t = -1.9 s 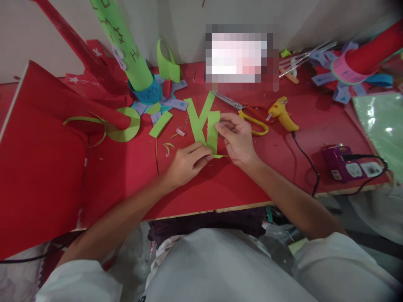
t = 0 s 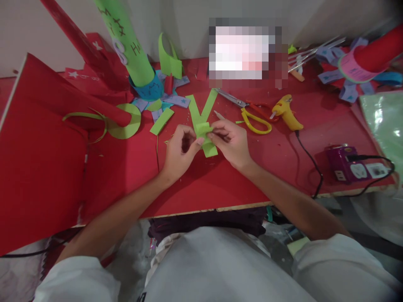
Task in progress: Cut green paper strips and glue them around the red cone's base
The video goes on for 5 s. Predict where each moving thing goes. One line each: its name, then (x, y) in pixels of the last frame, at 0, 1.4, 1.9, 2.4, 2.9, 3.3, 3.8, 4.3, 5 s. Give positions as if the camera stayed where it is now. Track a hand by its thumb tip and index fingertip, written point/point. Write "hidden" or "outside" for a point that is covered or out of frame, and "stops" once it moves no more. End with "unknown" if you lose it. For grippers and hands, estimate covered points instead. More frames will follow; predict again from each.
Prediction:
green paper strip: (207, 140) (205, 145) (205, 145) (207, 148) (207, 149) (207, 149) (208, 153) stops
left hand: (203, 138)/(194, 140) (199, 134)/(194, 138) (197, 134)/(193, 138) (203, 138)/(197, 142) (202, 138)/(197, 144) (203, 140)/(198, 144) (201, 141)/(199, 145) (202, 140)/(198, 145) (203, 145)/(202, 148)
right hand: (205, 134)/(209, 133) (201, 138)/(207, 138) (201, 138)/(206, 139) (203, 137)/(207, 138) (204, 136)/(207, 139) (202, 138)/(206, 139) (201, 140)/(206, 141) (202, 138)/(206, 140) (210, 128)/(206, 139)

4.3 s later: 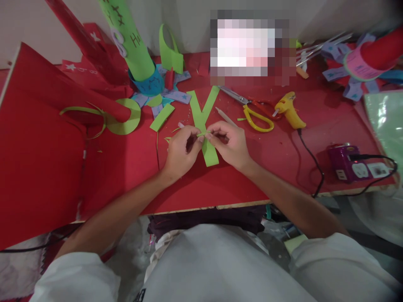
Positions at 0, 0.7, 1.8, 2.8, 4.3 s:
green paper strip: (210, 150) (208, 150) (208, 149) (205, 143) (207, 132)
left hand: (203, 137)/(199, 141) (204, 141)/(203, 145) (204, 139)/(201, 142) (201, 133)/(196, 137) (211, 142)/(203, 143)
right hand: (203, 135)/(207, 137) (212, 124)/(207, 136) (206, 134)/(208, 136) (204, 137)/(213, 140) (205, 135)/(216, 141)

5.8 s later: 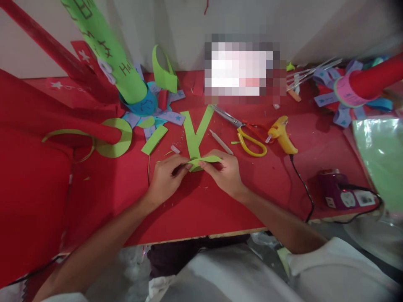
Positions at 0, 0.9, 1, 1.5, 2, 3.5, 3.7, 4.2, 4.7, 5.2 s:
green paper strip: (205, 161) (208, 158) (207, 158) (206, 160) (206, 161) (167, 145) (170, 143) (167, 146) stops
left hand: (190, 164)/(191, 167) (192, 167)/(195, 170) (190, 166)/(194, 170) (190, 165)/(193, 170) (197, 169)/(191, 174) (155, 138)/(155, 143) (162, 144)/(163, 149) (170, 151)/(174, 154) (195, 173)/(203, 161) (184, 166)/(201, 159)
right hand: (198, 161)/(199, 166) (206, 160)/(211, 165) (206, 161)/(213, 166) (208, 160)/(214, 166) (209, 161)/(213, 167) (203, 186)/(201, 189) (203, 186)/(204, 189) (213, 163)/(215, 164) (221, 146)/(216, 137) (220, 148)/(215, 137)

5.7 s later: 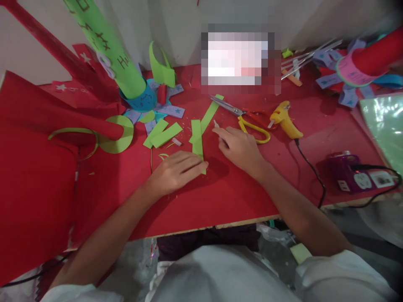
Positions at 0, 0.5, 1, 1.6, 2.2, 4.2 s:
green paper strip: (198, 144) (204, 163) (203, 162) (203, 162) (210, 169) (210, 176)
yellow hot glue gun: (285, 119) (285, 119) (276, 113) (277, 118) (241, 128) hidden
small white pointed stick: (217, 127) (219, 135) stops
left hand: (198, 171)/(208, 166) (200, 166)/(207, 160) (200, 166)/(207, 161) (200, 165)/(207, 160) (203, 174)/(211, 172) (207, 182)/(209, 181)
right hand: (223, 140)/(213, 130) (265, 115)/(255, 106) (282, 120)/(280, 118) (277, 130)/(279, 123) (232, 133)/(237, 128) unknown

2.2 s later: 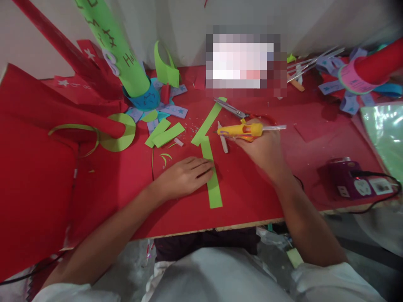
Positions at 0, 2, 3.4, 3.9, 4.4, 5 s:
yellow hot glue gun: (244, 131) hidden (236, 148) (239, 150) (258, 134) (276, 119)
left hand: (204, 176)/(212, 174) (209, 184)/(211, 183) (215, 184)/(219, 176) (215, 184)/(220, 174) (215, 186)/(221, 173) (214, 183)/(221, 168)

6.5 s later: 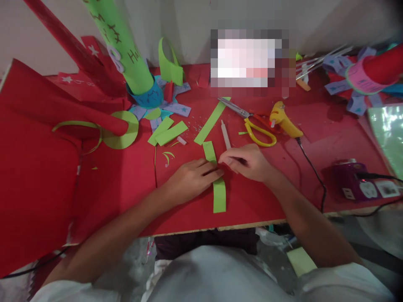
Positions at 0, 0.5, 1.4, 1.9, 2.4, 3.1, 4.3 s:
green paper strip: (217, 176) (214, 175) (218, 166) (210, 164) (209, 164) (209, 164) (211, 169)
left hand: (210, 176)/(221, 172) (207, 174)/(220, 170) (220, 194)/(222, 194) (209, 162)/(202, 168) (206, 159)/(197, 166) (205, 158)/(196, 166) (202, 156)/(202, 160)
right hand: (222, 160)/(222, 166) (217, 160)/(219, 176) (214, 148)/(222, 153) (214, 157)/(213, 160) (211, 159)/(212, 163) (212, 153)/(216, 162) (211, 155)/(213, 160)

